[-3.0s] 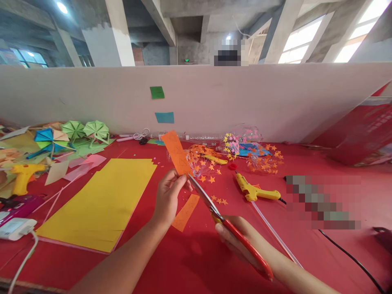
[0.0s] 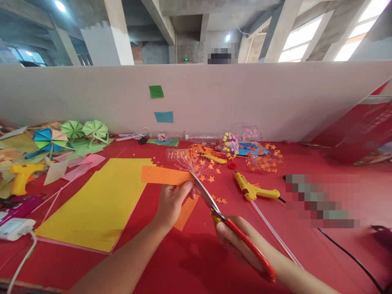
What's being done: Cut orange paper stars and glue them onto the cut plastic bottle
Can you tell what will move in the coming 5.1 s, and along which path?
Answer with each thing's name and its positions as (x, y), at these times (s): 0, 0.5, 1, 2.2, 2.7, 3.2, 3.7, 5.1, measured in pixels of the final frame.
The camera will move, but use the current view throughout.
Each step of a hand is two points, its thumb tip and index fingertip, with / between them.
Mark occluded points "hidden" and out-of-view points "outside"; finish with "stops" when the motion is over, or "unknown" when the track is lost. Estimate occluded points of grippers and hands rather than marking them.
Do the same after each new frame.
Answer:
orange paper strip with drawn stars: (165, 176) (166, 173) (167, 165) (193, 154) (197, 154) (196, 162) (200, 156) (205, 160)
left hand: (190, 181)/(193, 195) (189, 181)/(192, 195) (186, 180)/(188, 190) (184, 176)/(185, 184) (187, 177)/(188, 185) (186, 176)/(187, 186) (186, 177)/(187, 186) (184, 177)/(184, 188)
right hand: (212, 222)/(228, 242) (208, 225)/(229, 240) (207, 226)/(230, 240) (210, 225)/(232, 240) (208, 225)/(231, 238) (211, 224)/(230, 241) (213, 222)/(229, 242) (208, 230)/(232, 239)

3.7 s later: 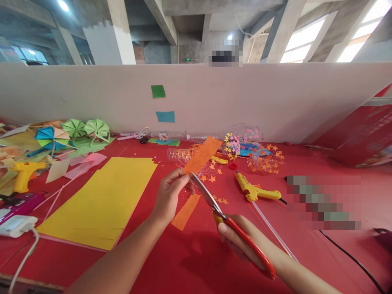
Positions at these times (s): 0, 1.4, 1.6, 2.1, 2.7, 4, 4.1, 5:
orange paper strip with drawn stars: (202, 156) (207, 160) (205, 160) (201, 157) (195, 156) (189, 154) (189, 154) (195, 148)
left hand: (188, 176)/(189, 185) (186, 177)/(185, 187) (183, 175)/(185, 188) (184, 175)/(186, 188) (183, 177)/(185, 185) (189, 178)/(191, 187) (189, 179)/(191, 187) (191, 171)/(193, 177)
right hand: (214, 222)/(230, 242) (209, 230)/(233, 240) (209, 228)/(232, 240) (209, 228)/(231, 239) (209, 226)/(232, 235) (209, 228)/(229, 240) (209, 226)/(231, 237) (211, 221)/(233, 229)

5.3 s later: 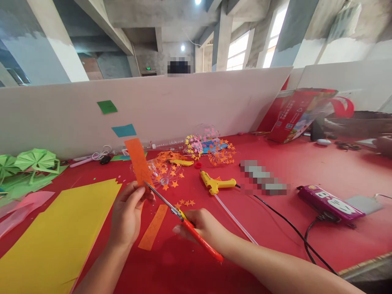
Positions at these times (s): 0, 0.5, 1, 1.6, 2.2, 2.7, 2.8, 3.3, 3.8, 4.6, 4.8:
orange paper strip with drawn stars: (139, 162) (146, 169) (152, 166) (155, 168) (158, 168) (157, 167) (158, 167) (154, 167) (155, 168) (172, 182) (174, 192)
left hand: (144, 187)/(147, 188) (140, 191)/(141, 193) (140, 190)/(142, 194) (142, 192)/(148, 195) (143, 192)/(149, 195) (146, 193)/(151, 198) (146, 192)/(152, 197) (147, 194)/(152, 201) (147, 194)/(151, 203) (142, 191)/(144, 197) (141, 189)/(143, 195)
right hand: (174, 231)/(195, 231) (174, 238)/(197, 233) (172, 236)/(195, 237) (169, 242)/(194, 240) (169, 238)/(195, 240) (171, 233)/(193, 243) (171, 235)/(193, 244) (172, 233)/(194, 243) stops

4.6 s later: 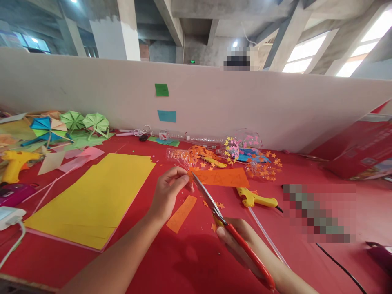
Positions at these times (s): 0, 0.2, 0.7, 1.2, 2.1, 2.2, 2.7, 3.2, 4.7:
orange paper strip with drawn stars: (220, 177) (221, 189) (219, 178) (221, 185) (219, 193) (219, 196) (215, 199) (215, 199) (210, 171)
left hand: (188, 176)/(188, 182) (187, 174)/(188, 180) (192, 178)/(195, 184) (192, 178)/(194, 185) (188, 177)/(189, 186) (188, 179)/(188, 186) (186, 176)/(184, 186) (186, 177)/(184, 187) (189, 180)/(190, 193)

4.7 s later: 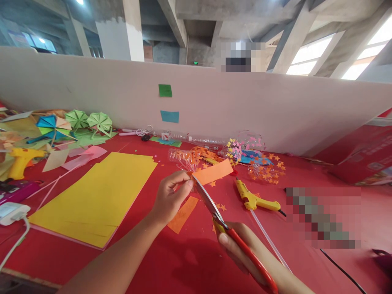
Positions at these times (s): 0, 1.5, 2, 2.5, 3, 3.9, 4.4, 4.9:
red-handled scissors: (227, 229) (241, 214) (265, 203) (251, 208) (251, 212) (227, 225) stops
orange paper strip with drawn stars: (213, 172) (222, 237) (236, 217) (227, 225) (218, 231) (190, 187) stops
left hand: (192, 181)/(192, 194) (203, 206)/(196, 212) (213, 215)/(203, 223) (219, 207)/(217, 220) (228, 226)/(228, 234) (193, 180)/(192, 190) stops
right hand: (217, 231)/(231, 251) (222, 220)/(232, 231) (242, 208)/(257, 221) (233, 216)/(249, 225) (230, 211)/(239, 222) (213, 233)/(232, 243) (212, 231)/(230, 246) (211, 234)/(230, 247)

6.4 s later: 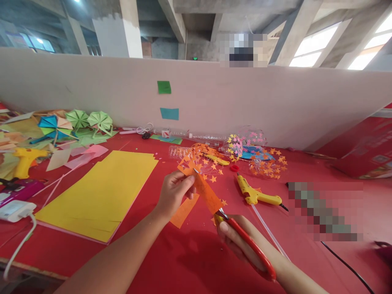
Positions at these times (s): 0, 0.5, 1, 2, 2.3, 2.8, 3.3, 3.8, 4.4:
red-handled scissors: (228, 220) (228, 222) (228, 221) (228, 217) (228, 217) (229, 216) (229, 215) (233, 214) (228, 220)
orange paper strip with drawn stars: (202, 187) (203, 189) (204, 189) (187, 180) (186, 184) (185, 185) (184, 185) (186, 182) (172, 173)
left hand: (194, 176)/(194, 187) (194, 178)/(193, 191) (194, 178)/(193, 190) (188, 168)/(186, 177) (191, 170)/(189, 178) (192, 171)/(191, 177) (186, 165)/(187, 175) (206, 186)/(203, 203) (189, 173)/(190, 187)
right hand: (216, 221)/(231, 242) (214, 224)/(229, 246) (211, 221)/(230, 243) (210, 222)/(232, 238) (213, 224)/(231, 240) (213, 223)/(234, 237) (216, 218)/(234, 239) (225, 216)/(230, 239) (217, 226)/(234, 241)

